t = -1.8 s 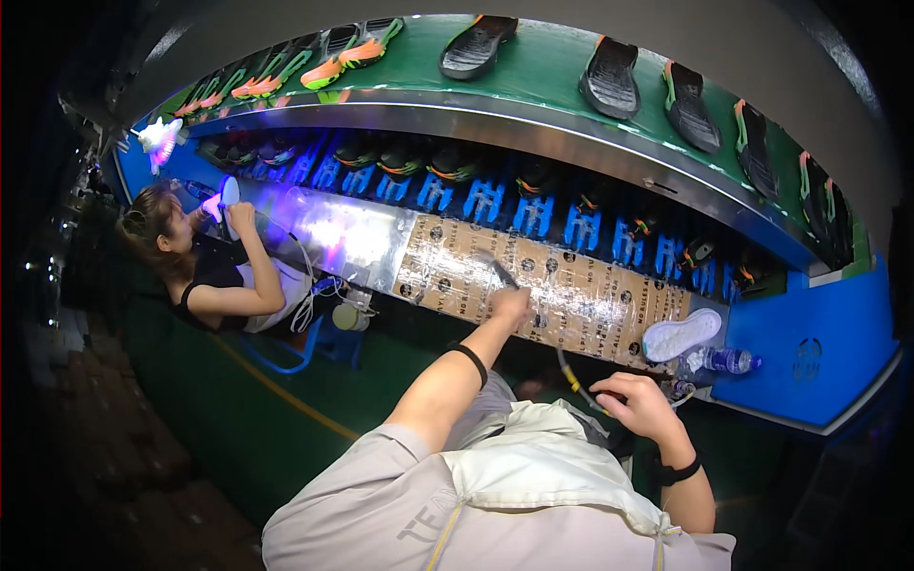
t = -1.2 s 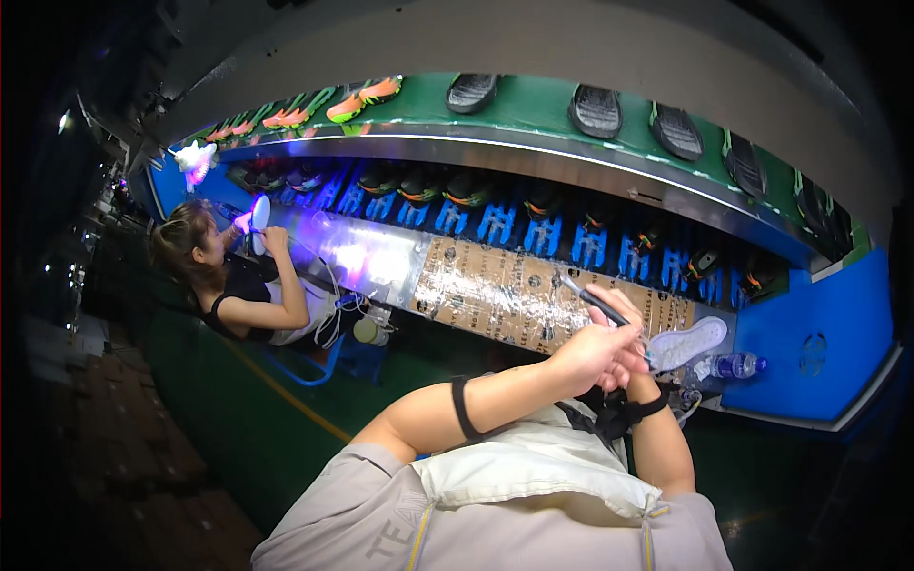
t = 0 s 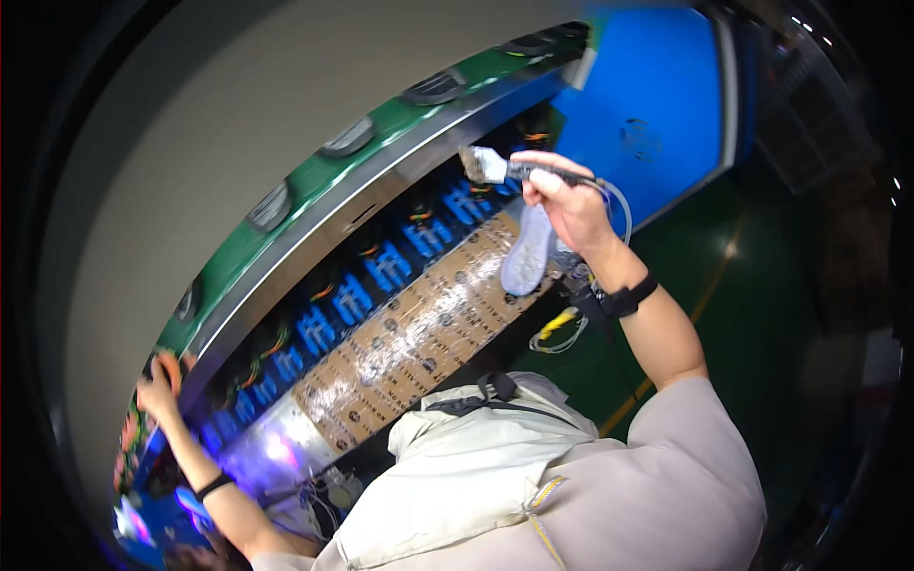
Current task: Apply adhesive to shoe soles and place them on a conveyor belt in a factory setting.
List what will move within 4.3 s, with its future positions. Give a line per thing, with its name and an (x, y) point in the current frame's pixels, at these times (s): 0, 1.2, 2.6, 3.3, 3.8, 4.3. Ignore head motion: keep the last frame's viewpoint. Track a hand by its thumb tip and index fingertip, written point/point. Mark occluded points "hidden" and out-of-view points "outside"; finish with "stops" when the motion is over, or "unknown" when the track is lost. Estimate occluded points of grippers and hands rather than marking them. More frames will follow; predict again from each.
glue brush with feed tube: (526, 171) (296, 389) (311, 459) (296, 469) (319, 486) (306, 444)
black sole with orange heel: (167, 373) (313, 432) (298, 466) (244, 480) (212, 493) (205, 439)
left hand: (150, 358)/(142, 367) (288, 444)/(304, 392) (274, 467)/(283, 423) (237, 487)/(248, 431) (205, 504)/(196, 445) (173, 430)/(198, 390)
right hand: (537, 178)/(518, 162) (293, 398)/(286, 395) (316, 475)/(298, 473) (300, 481)/(282, 474) (318, 497)/(295, 498) (305, 463)/(277, 468)

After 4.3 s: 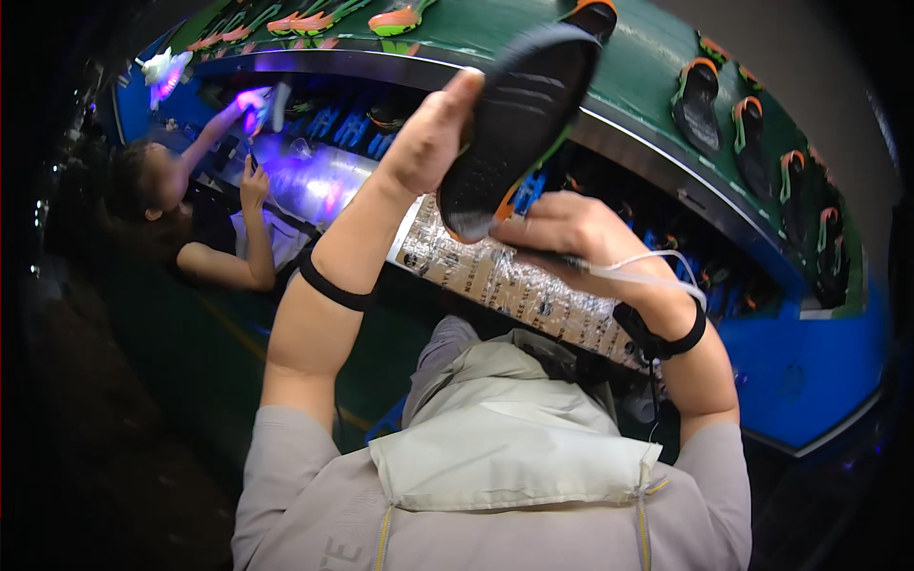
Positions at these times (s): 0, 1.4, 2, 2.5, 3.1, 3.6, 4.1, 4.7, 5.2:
glue brush with feed tube: (546, 258) (578, 235) (563, 190) (545, 212) (512, 235) (507, 214) (511, 229) (532, 235) (544, 241)
black sole with orange heel: (517, 128) (469, 280) (510, 244) (493, 221) (472, 205) (449, 182) (424, 151) (505, 141) (524, 178)
left hand: (465, 70)/(530, 98) (432, 253)/(475, 268) (479, 233)/(526, 228) (471, 220)/(514, 209) (447, 217)/(491, 198) (417, 199)/(469, 180) (391, 165)/(468, 140) (445, 118)/(511, 129) (505, 134)/(531, 150)
right hand: (528, 269)/(503, 237) (578, 235)/(571, 231) (546, 187)/(551, 180) (537, 220)/(536, 201) (497, 234)/(493, 208) (494, 238)/(488, 213) (502, 269)/(491, 245) (529, 264)/(507, 235) (539, 259)/(512, 233)

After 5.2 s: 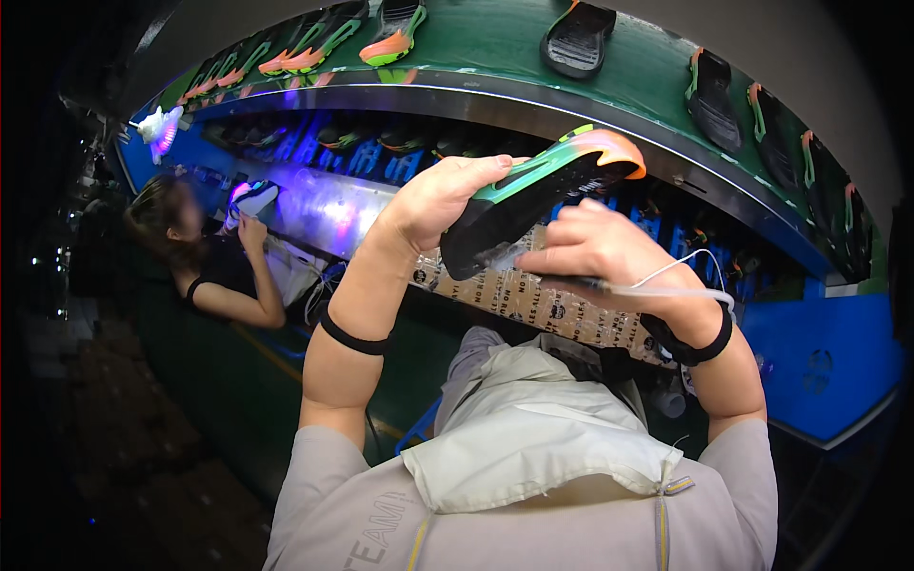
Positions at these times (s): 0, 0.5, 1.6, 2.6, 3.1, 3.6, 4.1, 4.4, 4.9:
glue brush with feed tube: (557, 276) (608, 251) (580, 354) (677, 233) (603, 250) (542, 213) (499, 228) (496, 216) (517, 209)
black sole with orange heel: (536, 200) (508, 234) hidden (457, 34) stops
black sole with orange heel: (393, 34) (393, 34) (393, 34) (393, 34) (361, 76) (339, 137) (443, 254) (468, 264) (458, 229)
left hand: (506, 164)/(537, 175) (458, 205)/(512, 207) (509, 375)/(500, 361) (379, 63)/(373, 48) (379, 36)/(369, 28) (333, 130)/(351, 119) (394, 218)/(458, 206) (421, 219)/(479, 205) (406, 192)/(467, 178)
right hand: (554, 293)/(522, 272) (612, 271)/(598, 239) (573, 389)/(565, 340) (704, 258)/(685, 229) (605, 272)/(613, 240) (548, 224)/(544, 206) (498, 235)/(496, 220) (487, 224)/(488, 209) (503, 225)/(496, 207)

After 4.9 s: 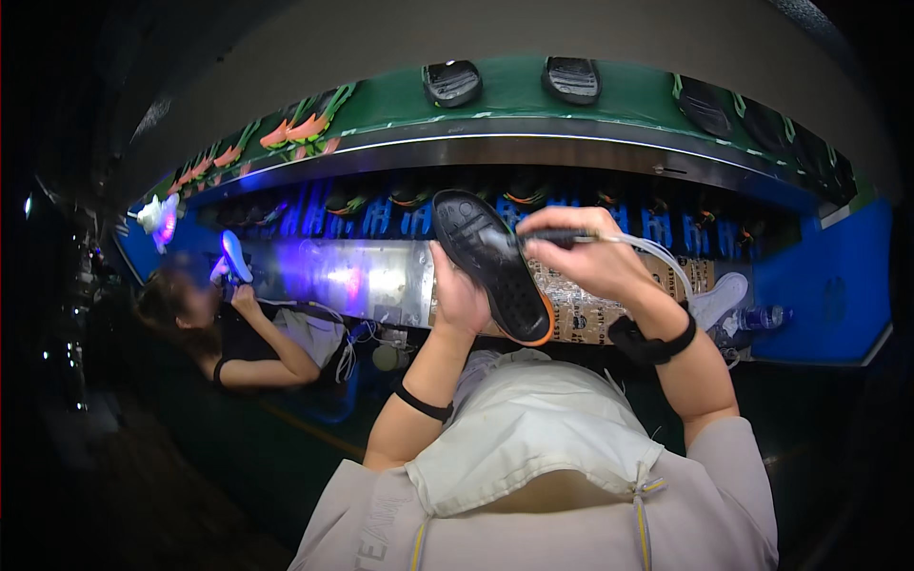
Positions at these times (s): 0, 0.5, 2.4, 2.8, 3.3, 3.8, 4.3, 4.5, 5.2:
glue brush with feed tube: (543, 237) (501, 269) (517, 284) (564, 242) (528, 256) (500, 255) (482, 307) (475, 219) (445, 269)
black sole with orange heel: (493, 267) (481, 273) (518, 215) (452, 287) (487, 300) (486, 302) (459, 268) (458, 265) (423, 251)
left hand: (429, 242)/(484, 217) (415, 243)/(471, 218) (540, 147)/(526, 200) (395, 268)/(447, 273) (453, 306)/(491, 289) (461, 305)/(492, 289) (433, 278)/(470, 259) (423, 274)/(466, 250) (393, 269)/(432, 241)
right hand: (534, 255)/(523, 239) (505, 280)/(488, 260) (525, 300)/(493, 285) (566, 251)/(557, 240) (515, 261)/(512, 259) (486, 259)/(488, 253) (483, 316)/(474, 306) (466, 228)/(463, 207) (438, 280)/(426, 267)

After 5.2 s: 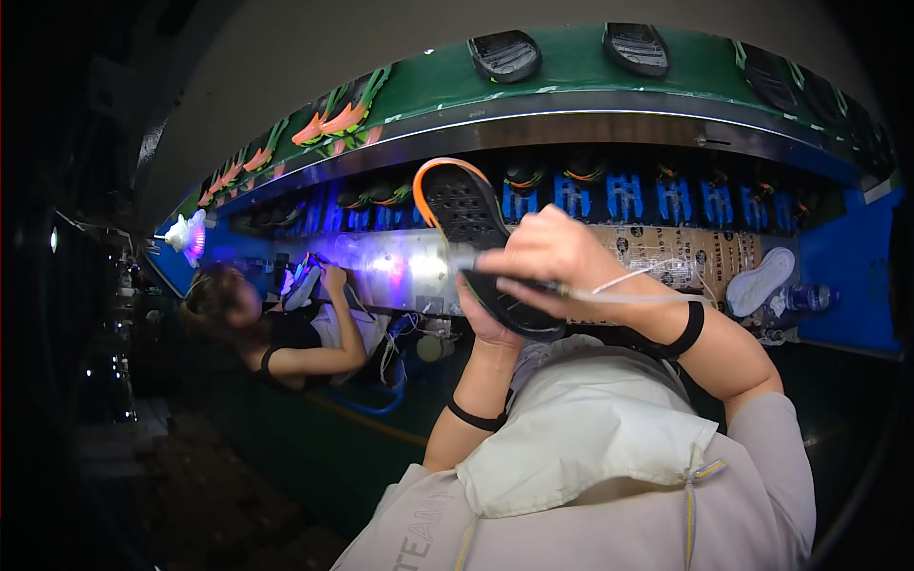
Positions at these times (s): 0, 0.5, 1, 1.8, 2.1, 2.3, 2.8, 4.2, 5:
glue brush with feed tube: (514, 274) (514, 274) (536, 288) (553, 292) (553, 242) (561, 172) (540, 275) (631, 274) (522, 238)
black sole with orange heel: (483, 247) (446, 232) (433, 196) (533, 198) (525, 217) (512, 237) (465, 258) (446, 61) (446, 61)
black sole with orange heel: (354, 106) (354, 106) (354, 106) (354, 106) (354, 106) (354, 106) (354, 106) (354, 106) (424, 276)
left hand: (451, 269)/(492, 235) (406, 260)/(471, 216) (383, 236)/(482, 195) (480, 185)/(524, 188) (476, 203)/(521, 201) (472, 235)/(528, 223) (433, 277)/(468, 252) (338, 97)/(337, 101) (441, 257)/(474, 233)
right hand: (507, 286)/(493, 273) (522, 291)/(504, 272) (546, 316)/(521, 298) (558, 316)/(525, 301) (554, 263)/(536, 247) (558, 185)/(551, 176) (556, 292)/(533, 267) (634, 288)/(629, 264) (527, 243)/(521, 229)

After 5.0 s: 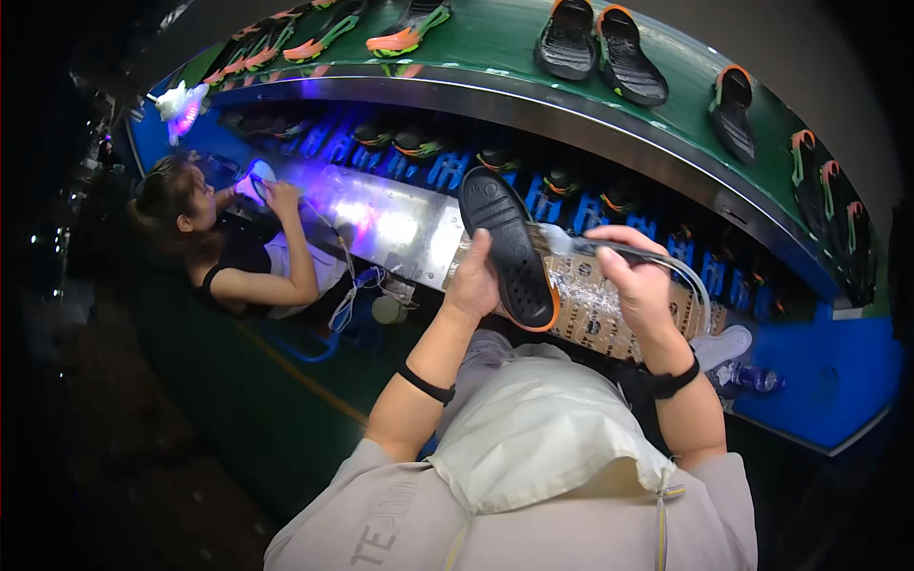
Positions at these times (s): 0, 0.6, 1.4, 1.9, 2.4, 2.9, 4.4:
glue brush with feed tube: (593, 246) (565, 294) (563, 273) (558, 279) (558, 266) (570, 266) (585, 256)
black sole with orange heel: (507, 248) (519, 246) (610, 251) (638, 200) (635, 160) (588, 142) (512, 255)
left hand: (493, 232)/(527, 220) (460, 211)/(526, 211) (471, 215)/(532, 201) (443, 189)/(531, 173) (385, 158)/(490, 131) (384, 112)/(535, 104) (484, 268)/(524, 265)
right hand: (599, 253)/(592, 236) (562, 299)/(555, 279) (554, 284)/(546, 261) (552, 287)/(543, 268) (550, 295)/(545, 270) (563, 292)/(546, 264) (580, 260)/(576, 250)

